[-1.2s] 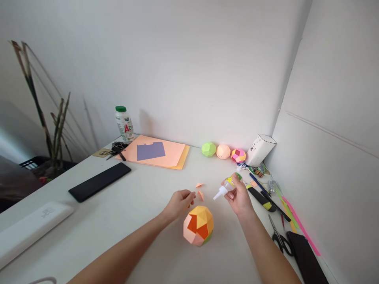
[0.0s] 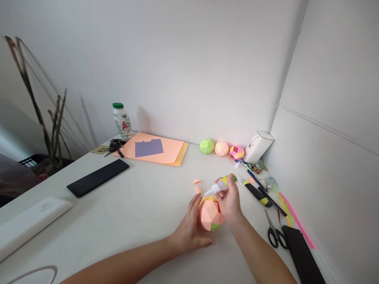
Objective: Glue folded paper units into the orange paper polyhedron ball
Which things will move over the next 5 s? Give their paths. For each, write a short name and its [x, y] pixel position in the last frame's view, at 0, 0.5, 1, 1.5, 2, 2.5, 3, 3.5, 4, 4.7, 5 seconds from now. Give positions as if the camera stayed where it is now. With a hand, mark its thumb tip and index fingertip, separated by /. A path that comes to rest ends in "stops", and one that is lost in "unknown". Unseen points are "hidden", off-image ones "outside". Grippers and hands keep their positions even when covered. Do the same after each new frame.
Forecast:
orange, peach and green paper polyhedron ball: [211, 214] [207, 220] [206, 222] stops
small glue bottle with yellow-green label: [222, 185] [221, 188] [214, 192] [214, 194] [213, 197] [213, 198] [213, 196] [214, 196] [214, 196] [221, 193] [234, 189]
left hand: [212, 243]/[201, 195] [209, 238]/[207, 199] [206, 244]/[208, 202] [207, 245]/[209, 202] [206, 247]/[210, 204] [206, 245]/[209, 204] [206, 245]/[211, 205] [207, 246]/[210, 204] [208, 247]/[210, 205] [205, 249]/[206, 204] [203, 254]/[202, 205]
right hand: [231, 173]/[223, 186] [225, 178]/[222, 186] [210, 190]/[217, 190] [209, 192]/[217, 192] [206, 196]/[216, 195] [204, 202]/[216, 196] [203, 200]/[217, 194] [204, 199]/[216, 193] [205, 198]/[214, 192] [220, 181]/[222, 189] [238, 171]/[232, 187]

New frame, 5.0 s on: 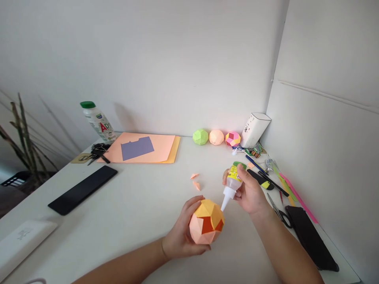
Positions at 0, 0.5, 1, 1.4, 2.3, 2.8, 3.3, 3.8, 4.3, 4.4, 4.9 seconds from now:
small glue bottle with yellow-green label: [233, 182] [232, 177] [230, 170] [219, 172] [224, 171] [251, 178] [238, 191] [231, 195] [230, 195] [229, 195] [228, 198]
folded peach paper unit: [197, 185] [197, 185] [197, 185] [197, 185] [199, 182] [208, 193] [202, 189] stops
left hand: [208, 251]/[201, 202] [207, 243]/[202, 197] [208, 245]/[202, 196] [211, 254]/[210, 201] [201, 180]/[201, 182] [205, 194]/[210, 200] [203, 184]/[199, 197] [202, 184]/[206, 196] stops
right hand: [236, 162]/[231, 180] [234, 159]/[234, 173] [233, 157]/[234, 165] [219, 161]/[222, 168] [225, 158]/[226, 166] [260, 165]/[251, 169] [241, 194]/[236, 183] [229, 207]/[231, 187] [224, 207]/[230, 186] [224, 208]/[230, 187] [221, 210]/[228, 189]

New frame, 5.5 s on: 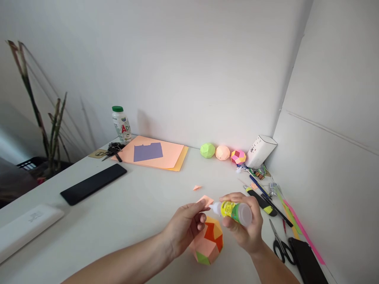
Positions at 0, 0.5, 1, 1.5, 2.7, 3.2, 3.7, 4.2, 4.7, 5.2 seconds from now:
small glue bottle with yellow-green label: [232, 211] [232, 209] [233, 207] [233, 207] [234, 209] [235, 207] [243, 201] [242, 206] [238, 206] [238, 206]
folded peach paper unit: [205, 202] [206, 202] [206, 202] [206, 203] [207, 203] [207, 203] [207, 202] [211, 209] [218, 223] [226, 222]
left hand: [205, 198]/[208, 209] [204, 197]/[209, 209] [207, 197]/[210, 209] [207, 198]/[210, 210] [209, 198]/[209, 212] [212, 199]/[209, 211] [211, 197]/[208, 210] [211, 204]/[207, 222] [214, 223]/[200, 235] [210, 235]/[214, 207]
right hand: [224, 220]/[232, 202] [225, 218]/[232, 203] [226, 214]/[234, 201] [227, 213]/[233, 202] [231, 217]/[233, 202] [230, 214]/[234, 201] [240, 202]/[242, 196] [237, 205]/[245, 204] [235, 214]/[228, 216] [233, 224]/[230, 231]

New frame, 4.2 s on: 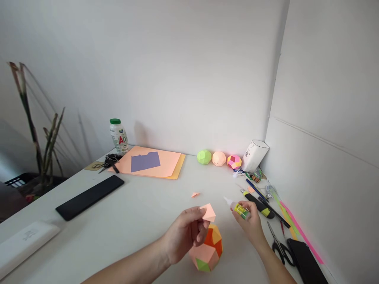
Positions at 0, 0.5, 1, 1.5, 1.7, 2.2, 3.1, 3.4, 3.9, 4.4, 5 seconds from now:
orange, peach and green paper polyhedron ball: [207, 248] [207, 248] [207, 248] [206, 244] [207, 243] [202, 241] stops
folded peach paper unit: [208, 212] [215, 226] [223, 224] [218, 230] [216, 231] [212, 235] [212, 241] [212, 242] [213, 241] [212, 242] [211, 246]
left hand: [208, 208]/[205, 226] [211, 227]/[198, 240] [208, 239]/[211, 211] [204, 275]/[200, 215] [203, 270]/[205, 220] [198, 261]/[201, 223] [203, 258]/[204, 227] [204, 257]/[204, 228] [208, 256]/[205, 227] stops
right hand: [234, 208]/[242, 207] [231, 217]/[225, 219] [229, 226]/[227, 233] [222, 226]/[221, 235] [220, 228]/[219, 234] [216, 233]/[214, 239] [214, 236]/[214, 245] [214, 235]/[214, 245] [214, 235]/[216, 245] [214, 236]/[216, 247] [213, 239]/[218, 251]

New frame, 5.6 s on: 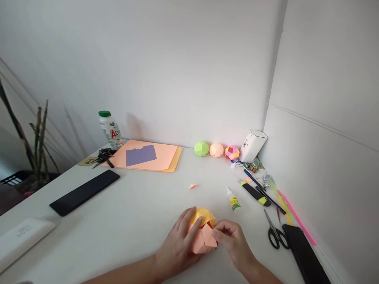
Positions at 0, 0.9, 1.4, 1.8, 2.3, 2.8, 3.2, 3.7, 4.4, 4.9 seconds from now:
folded peach paper unit: [208, 236] [209, 236] [209, 237] [207, 237] [206, 242] stops
left hand: [205, 244]/[203, 219] [206, 245]/[203, 220] [206, 245]/[203, 220] [205, 244]/[202, 222] [204, 259]/[202, 224] [202, 254]/[204, 224] [204, 259]/[203, 223] [203, 251]/[202, 221] [206, 262]/[205, 225] [206, 259]/[207, 224]
right hand: [211, 229]/[217, 240] [211, 230]/[216, 240] [211, 231]/[215, 240] [211, 232]/[214, 242] [209, 235]/[211, 248] [207, 235]/[203, 243] [206, 235]/[208, 237] [206, 233]/[206, 241] stops

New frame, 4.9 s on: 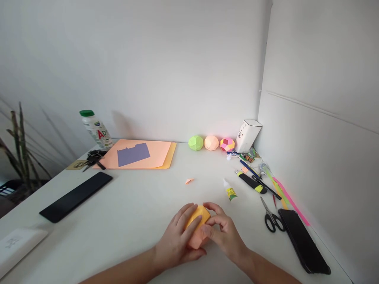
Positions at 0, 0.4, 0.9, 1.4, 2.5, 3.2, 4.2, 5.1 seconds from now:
left hand: [205, 248]/[203, 216] [193, 236]/[204, 215] [193, 235]/[203, 222] [192, 233]/[202, 224] [191, 233]/[202, 222] [193, 236]/[203, 224] [199, 238]/[201, 212] [196, 235]/[201, 217]

